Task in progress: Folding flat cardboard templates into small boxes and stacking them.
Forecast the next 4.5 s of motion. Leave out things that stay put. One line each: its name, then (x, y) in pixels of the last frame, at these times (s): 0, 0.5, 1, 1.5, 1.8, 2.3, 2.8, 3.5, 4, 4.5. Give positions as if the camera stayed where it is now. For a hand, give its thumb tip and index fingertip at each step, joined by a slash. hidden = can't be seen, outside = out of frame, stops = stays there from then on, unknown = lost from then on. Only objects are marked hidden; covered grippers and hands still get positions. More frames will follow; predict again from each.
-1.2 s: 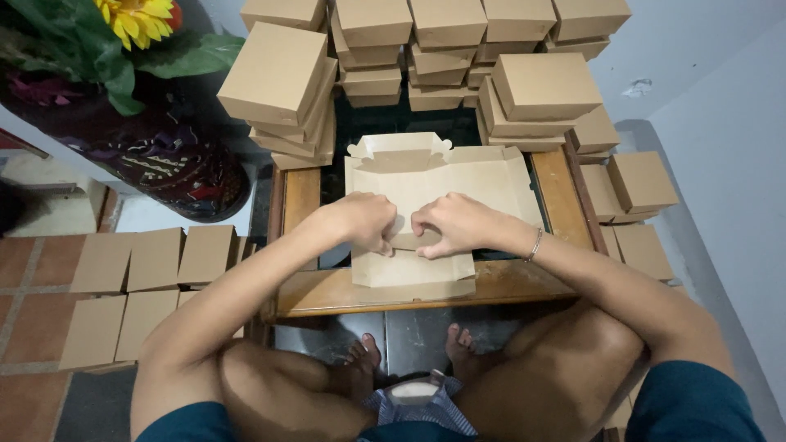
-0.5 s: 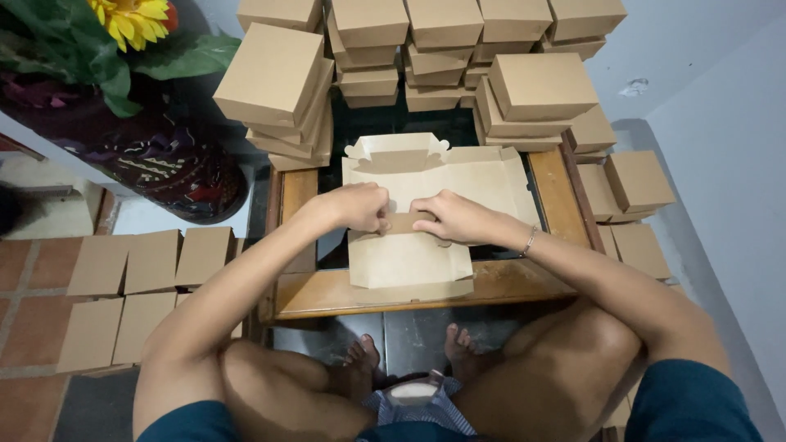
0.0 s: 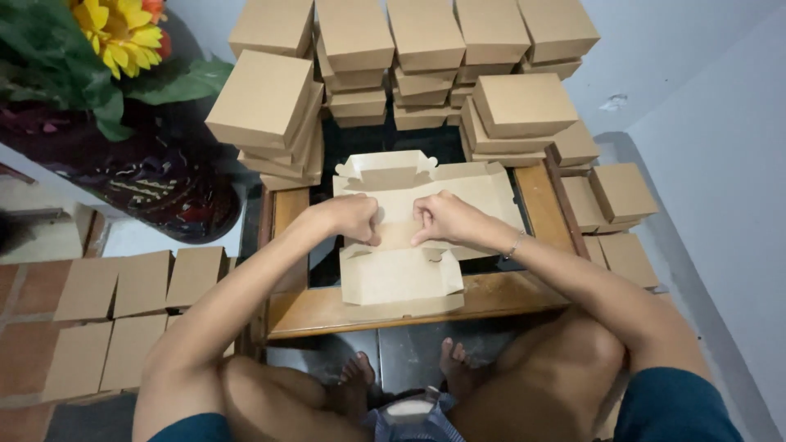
flat brown cardboard box template: (427, 210) (427, 211) (427, 210) (427, 213) (423, 218) (397, 217) stops
left hand: (373, 245)/(369, 240) (373, 244)/(366, 231) (371, 247)/(373, 222) (419, 250)/(417, 234) (416, 254)/(419, 248) (379, 258)/(384, 248) (388, 270)/(384, 253) (391, 250)/(389, 244) (393, 252)/(389, 242) (394, 265)/(385, 251)
right hand: (413, 251)/(422, 228) (374, 256)/(398, 221) (403, 254)/(422, 217) (435, 253)/(440, 229) (435, 280)/(435, 246) (412, 282)/(413, 250) (406, 259)/(417, 248) (410, 255)/(421, 241) (412, 260)/(421, 242) (402, 259)/(418, 243)

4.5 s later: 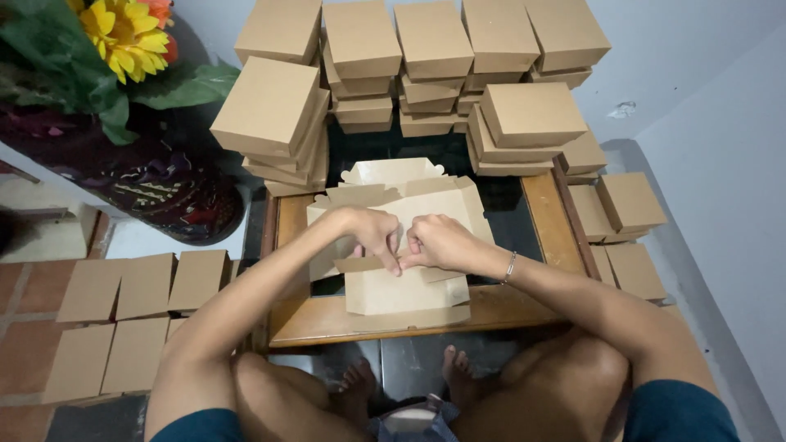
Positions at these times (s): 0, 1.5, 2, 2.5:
left hand: (397, 277)/(388, 262) (395, 267)/(378, 256) (400, 267)/(393, 251) (393, 260)/(394, 261)
right hand: (406, 271)/(422, 255) (416, 267)/(428, 247) (427, 266)/(430, 247) (439, 295)/(424, 252)

